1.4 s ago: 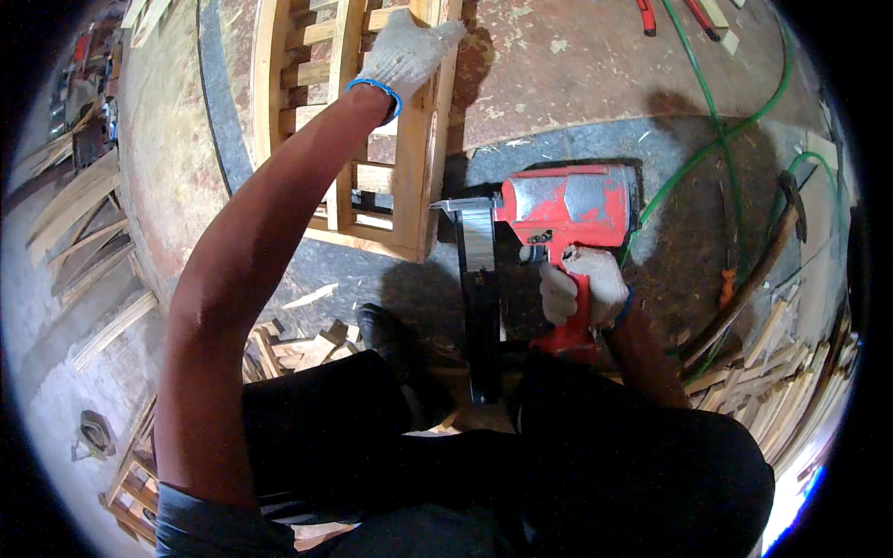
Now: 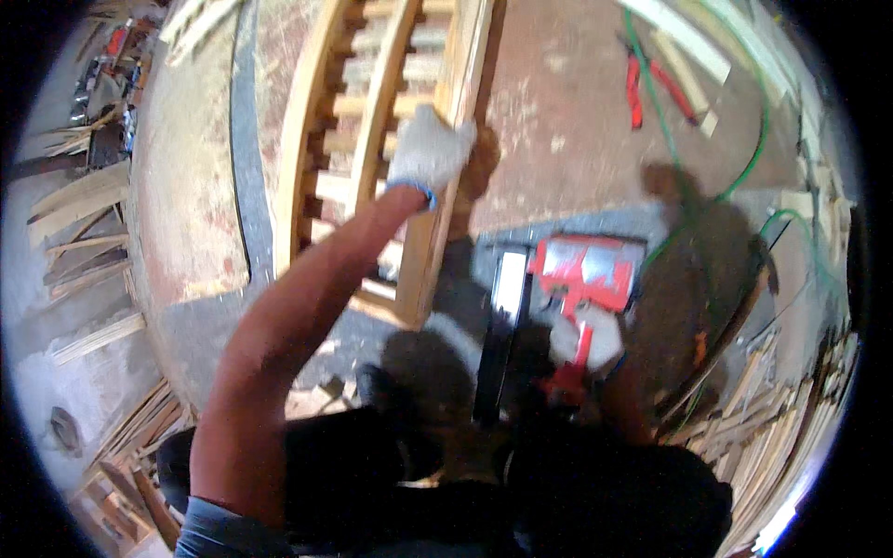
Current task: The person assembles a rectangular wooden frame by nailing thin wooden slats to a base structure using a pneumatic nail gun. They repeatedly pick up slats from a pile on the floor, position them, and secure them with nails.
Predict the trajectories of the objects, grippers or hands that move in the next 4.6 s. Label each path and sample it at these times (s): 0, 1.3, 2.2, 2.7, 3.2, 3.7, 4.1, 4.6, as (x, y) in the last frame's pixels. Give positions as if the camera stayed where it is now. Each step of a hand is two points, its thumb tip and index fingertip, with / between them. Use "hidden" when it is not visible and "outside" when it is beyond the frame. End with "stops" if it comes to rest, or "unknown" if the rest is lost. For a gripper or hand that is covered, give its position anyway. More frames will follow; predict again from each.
slatted wooden frame: (384, 133) (263, 182) (268, 152) (278, 126) (272, 80) stops
long pale wooden plank: (677, 28) (677, 28) (677, 28) (677, 28) (677, 28) (677, 28) (677, 28) outside
left hand: (470, 125)/(431, 126) (171, 246)/(156, 227) (288, 233)/(276, 220) (267, 222)/(255, 205) (197, 158)/(192, 150) (403, 224)/(398, 173) (397, 228)/(387, 179) (393, 232)/(381, 180)
right hand: (583, 306)/(560, 313) (529, 149)/(538, 138) (505, 226)/(502, 218) (485, 235)/(498, 229) (476, 243)/(485, 235) (731, 114)/(740, 118) (728, 64)/(719, 70) (721, 54)/(708, 57)

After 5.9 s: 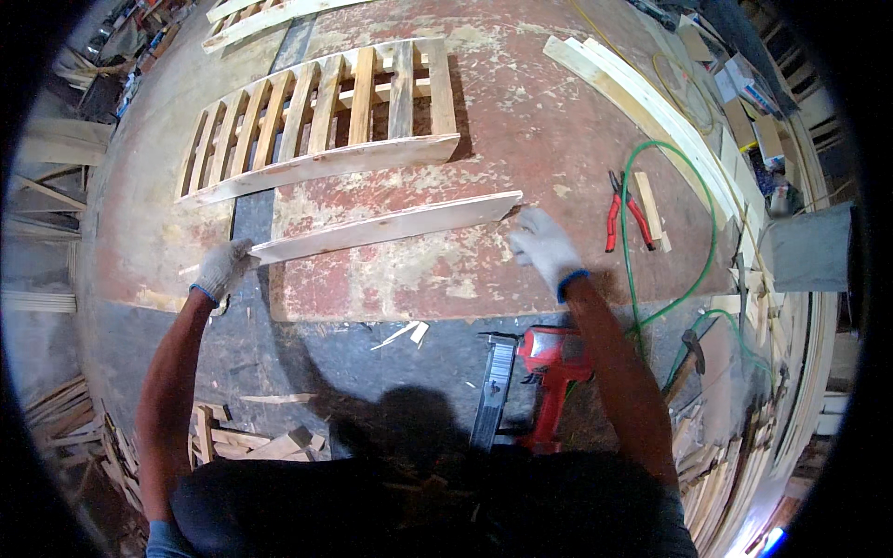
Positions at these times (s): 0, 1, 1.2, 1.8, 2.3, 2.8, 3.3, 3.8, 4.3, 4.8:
long pale wooden plank: (384, 229) (339, 180) (325, 176) (329, 189) (324, 191) (324, 191) (328, 209) (333, 232) (333, 218) (333, 188)
left hand: (254, 263)/(249, 255) (296, 186)/(297, 146) (284, 175)/(286, 146) (282, 191)/(283, 160) (284, 193)/(283, 160) (286, 200)/(284, 159) (289, 222)/(294, 185) (283, 234)/(297, 202) (287, 213)/(298, 200) (285, 184)/(279, 152)
right hand: (511, 231)/(509, 225) (467, 123)/(470, 131) (445, 112)/(448, 136) (460, 154)/(460, 169) (451, 190)/(452, 189) (453, 151)/(474, 139) (435, 171)/(451, 122) (433, 166)/(447, 133) (481, 193)/(482, 183) (456, 177)/(470, 175)

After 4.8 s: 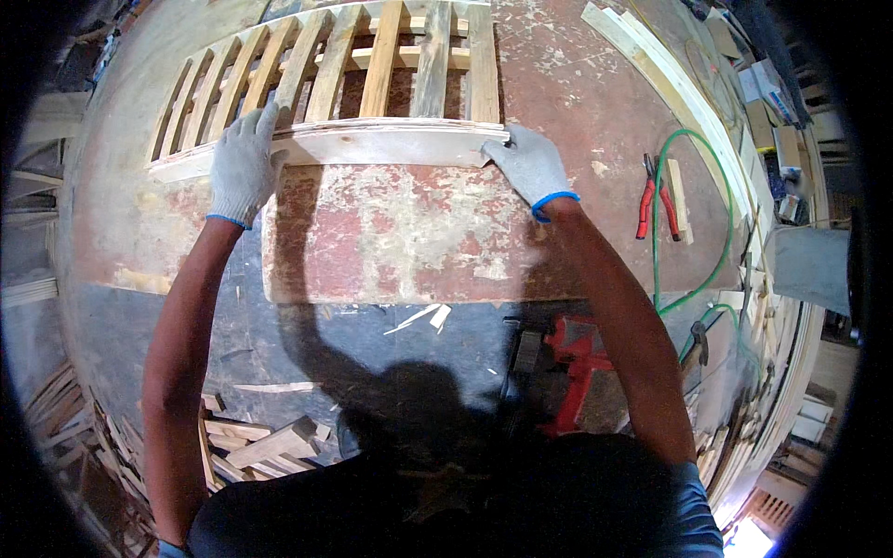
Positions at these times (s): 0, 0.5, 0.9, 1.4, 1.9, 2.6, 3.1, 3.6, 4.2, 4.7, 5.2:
slatted wooden frame: (332, 73) (325, 76) (299, 170) (294, 168) (496, 77) (520, 86) (520, 86) (569, 81) (541, 70) stops
long pale wooden plank: (332, 145) (322, 146) (272, 238) (260, 244) (418, 117) (421, 106) (409, 107) (421, 103) (433, 113) (447, 112) (434, 99)
left hand: (279, 143)/(273, 104) (274, 159)/(247, 135) (261, 206)/(269, 210) (276, 215)/(262, 208) (433, 115)/(414, 106) (444, 230)/(426, 195) (437, 194)/(429, 179) (439, 196)/(424, 195) (471, 251)/(460, 231) (337, 434)/(354, 350) outside/(209, 542)
right hand: (488, 142)/(500, 140) (480, 100)/(496, 116) (405, 237)/(417, 257) (427, 245)/(420, 263) (511, 216)/(486, 225) (455, 260)/(444, 246) (488, 239)/(473, 230) (580, 195)/(557, 188) (467, 257)/(468, 234) (471, 244)/(482, 236) (476, 247)/(476, 240)

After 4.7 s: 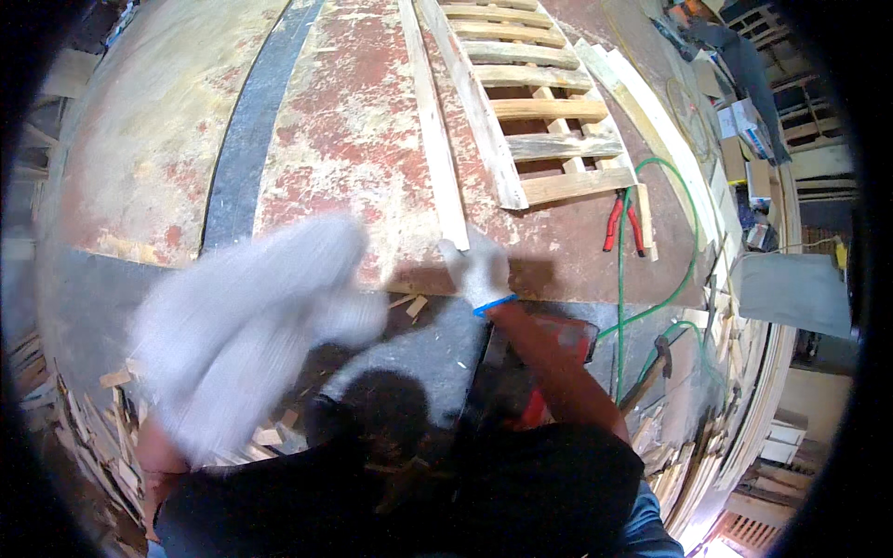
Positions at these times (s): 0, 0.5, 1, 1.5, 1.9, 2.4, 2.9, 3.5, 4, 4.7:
long pale wooden plank: (431, 119) (420, 107) (433, 94) (437, 92) (438, 95) (445, 109) (457, 111) (443, 102) (435, 107) (423, 128)
short tan wooden slat: (160, 418) (160, 418) (160, 418) (164, 431) (177, 427) (166, 421) (171, 392) stops
short pale wooden slat: hidden hidden hidden hidden hidden (255, 479) (255, 479) (274, 474) (169, 402) (307, 210)
left hand: (341, 321)/(363, 253) (210, 494)/(194, 413) (248, 414)/(232, 385) (176, 393)/(167, 376) (157, 404)/(146, 387) (211, 472)/(193, 459) (247, 473)/(237, 460) (258, 442)/(258, 451) (118, 387)/(132, 367) (311, 235)/(303, 195)
right hand: (443, 238)/(452, 234) (445, 245)/(446, 239) (459, 226)/(476, 227) (457, 226)/(475, 223) (458, 227)/(479, 224) (466, 217)/(483, 211) (473, 215)/(490, 208) (471, 218)/(483, 215) (456, 219)/(475, 233) (439, 257)/(448, 248)

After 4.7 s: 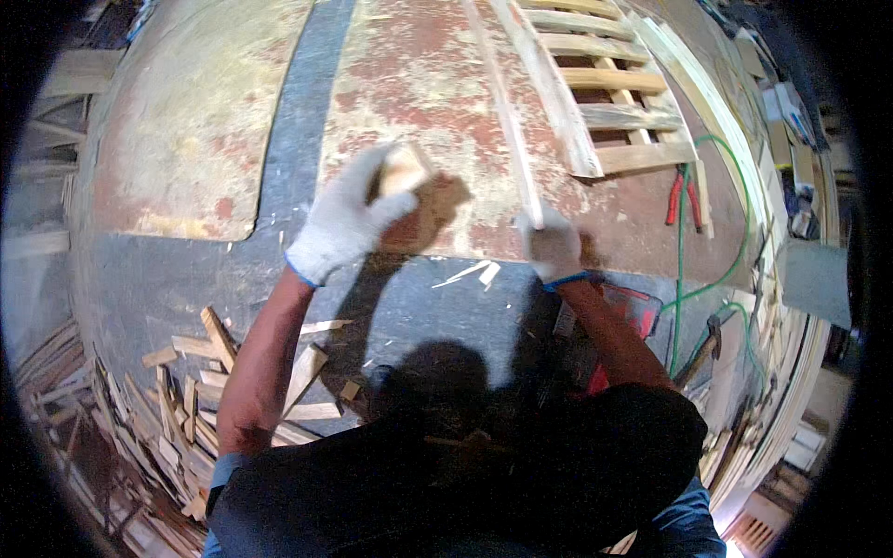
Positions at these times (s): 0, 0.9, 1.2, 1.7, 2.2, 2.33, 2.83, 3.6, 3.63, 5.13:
long pale wooden plank: (502, 98) (496, 114) (498, 103) (516, 93) (526, 98) (536, 92) (527, 95) (521, 98) (525, 98) (491, 117)
short pale wooden slat: (400, 170) (405, 226) (375, 236) (319, 414) stops
short narrow whitish slat: (197, 428) (197, 428) (197, 428) (197, 428) (197, 428) (206, 423) (202, 444) (221, 441) (221, 441) hidden
short yellowish wooden slat: (272, 471) (272, 471) (272, 471) (272, 471) (272, 471) (272, 471) (272, 471) (273, 474) (273, 472) (436, 223)
left hand: (402, 196)/(391, 155) (485, 237)/(480, 196) (456, 234)/(441, 200) (288, 373)/(276, 363) (220, 431)/(229, 438) (225, 410)/(236, 421) (238, 432)/(233, 437) (298, 423)/(292, 436) (298, 422)/(293, 436) (470, 235)/(471, 193)
right hand: (517, 228)/(526, 219) (501, 220)/(514, 218) (508, 223)/(520, 222) (535, 208)/(536, 214) (539, 206)/(550, 209) (549, 200)/(561, 204) (545, 202)/(556, 207) (537, 206)/(552, 209) (538, 206)/(553, 210) (496, 230)/(509, 210)

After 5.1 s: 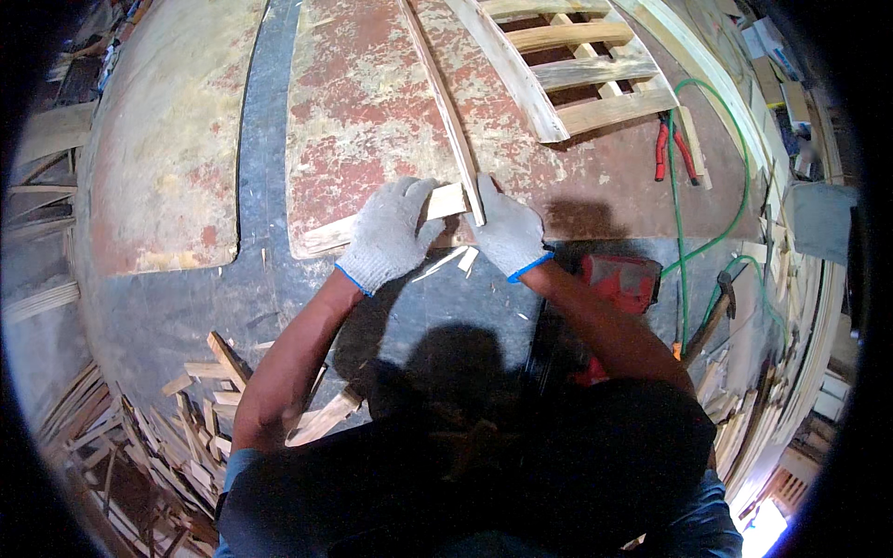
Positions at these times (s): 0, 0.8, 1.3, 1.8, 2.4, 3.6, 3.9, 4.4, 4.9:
red pneumatic nail gun: (603, 300) (603, 300) (603, 300) (603, 300) (603, 300) (562, 251) (555, 249) stops
long pale wooden plank: (444, 98) (422, 109) (419, 109) (421, 111) (420, 97) (427, 125) (425, 125) (426, 132) (426, 132)
short yellowish wooden slat: (384, 220) (367, 236) stops
left hand: (438, 224)/(431, 180) (441, 238)/(420, 202) (437, 237)/(418, 197) (443, 238)/(422, 175) (442, 239)/(420, 177) (439, 239)/(422, 174) (436, 239)/(420, 175) (428, 225)/(398, 162) (392, 198)/(368, 161)
right hand: (469, 213)/(481, 189) (457, 223)/(464, 196) (448, 225)/(458, 199) (452, 225)/(462, 195) (553, 241)/(564, 222) (589, 263)/(560, 259) (578, 263)/(565, 276) (578, 261)/(552, 259) (580, 253)/(574, 278)

